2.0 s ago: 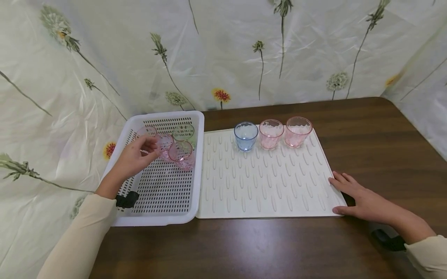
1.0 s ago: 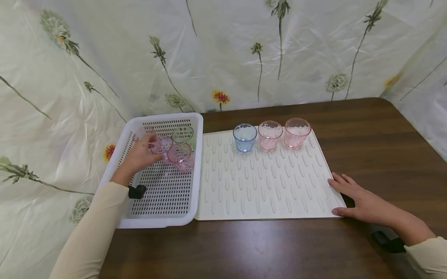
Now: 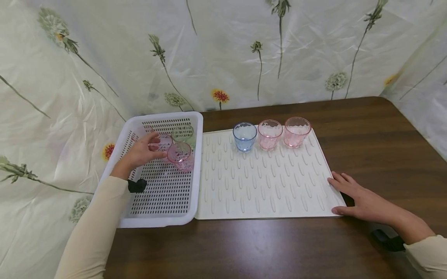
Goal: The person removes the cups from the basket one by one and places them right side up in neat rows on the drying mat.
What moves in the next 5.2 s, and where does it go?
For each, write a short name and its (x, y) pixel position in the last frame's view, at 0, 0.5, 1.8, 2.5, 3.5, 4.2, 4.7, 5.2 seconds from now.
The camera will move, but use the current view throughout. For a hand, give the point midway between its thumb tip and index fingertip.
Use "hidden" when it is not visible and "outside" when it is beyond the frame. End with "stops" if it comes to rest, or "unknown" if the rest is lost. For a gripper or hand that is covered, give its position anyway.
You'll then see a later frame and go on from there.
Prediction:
pink translucent cup: (163, 146) (159, 139) (163, 128) (203, 120) (218, 118) (218, 132) (217, 135) (216, 135)
left hand: (173, 142) (169, 134) (175, 123) (213, 114) (226, 115) (226, 130) (224, 132) (223, 133)

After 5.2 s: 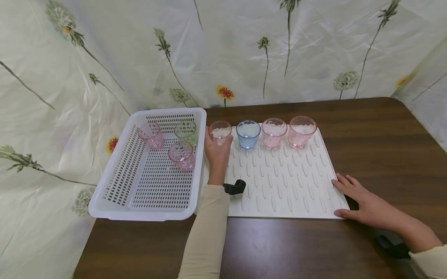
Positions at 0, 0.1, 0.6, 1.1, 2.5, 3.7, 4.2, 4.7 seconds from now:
left hand: (227, 130) (228, 131) (228, 133) (238, 147) (161, 129) (162, 130) stops

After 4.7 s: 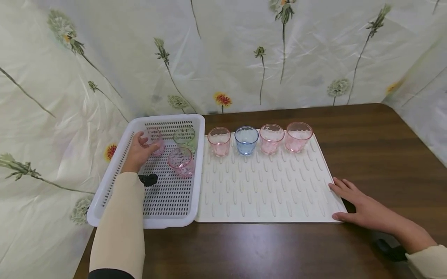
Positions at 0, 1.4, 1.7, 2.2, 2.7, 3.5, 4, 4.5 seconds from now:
pink translucent cup: (154, 142) (154, 119) (174, 112) (235, 111) (265, 120) (275, 147) (274, 152) (287, 154)
left hand: (163, 138) (163, 113) (184, 108) (244, 109) (274, 118) (283, 146) (282, 150) (294, 153)

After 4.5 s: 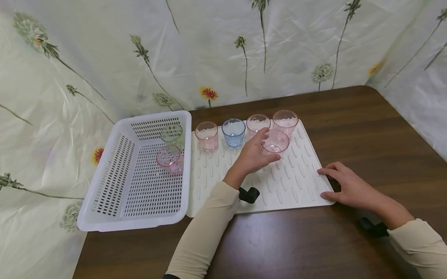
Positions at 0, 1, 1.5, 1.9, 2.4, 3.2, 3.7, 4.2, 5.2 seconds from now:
pink translucent cup: (275, 144) (288, 152) stops
pink translucent cup: (170, 160) (170, 160) (170, 160) (170, 160) (170, 160) (170, 159) (169, 158) (170, 156) (161, 148)
left hand: (281, 142) (294, 148) (287, 146) (258, 135) (203, 127) (177, 152) (182, 154) (182, 153) (172, 142)

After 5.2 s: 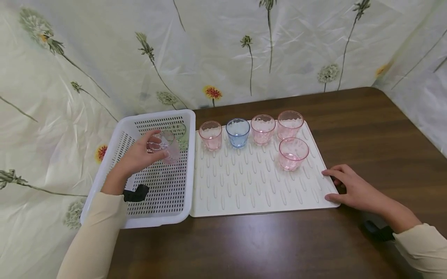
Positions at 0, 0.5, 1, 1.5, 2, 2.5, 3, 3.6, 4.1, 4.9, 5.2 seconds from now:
pink translucent cup: (165, 147) (176, 124) (221, 119) (256, 140) (254, 152) (256, 156) stops
left hand: (176, 141) (186, 117) (230, 115) (263, 135) (262, 147) (264, 152) (264, 153) (265, 151) (263, 129) (207, 103) (190, 107)

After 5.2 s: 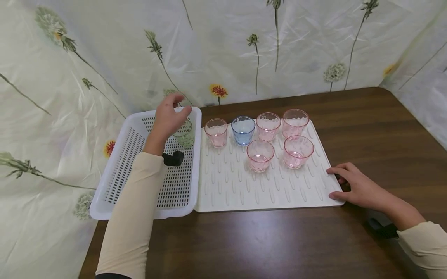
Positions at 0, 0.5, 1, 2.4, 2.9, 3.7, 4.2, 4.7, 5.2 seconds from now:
green translucent cup: (184, 133) (184, 133) (183, 132) (189, 112) (215, 118) (229, 143) (229, 151) stops
left hand: (196, 104) (186, 124) (191, 130) (195, 110) (224, 114) (238, 139) (237, 147) stops

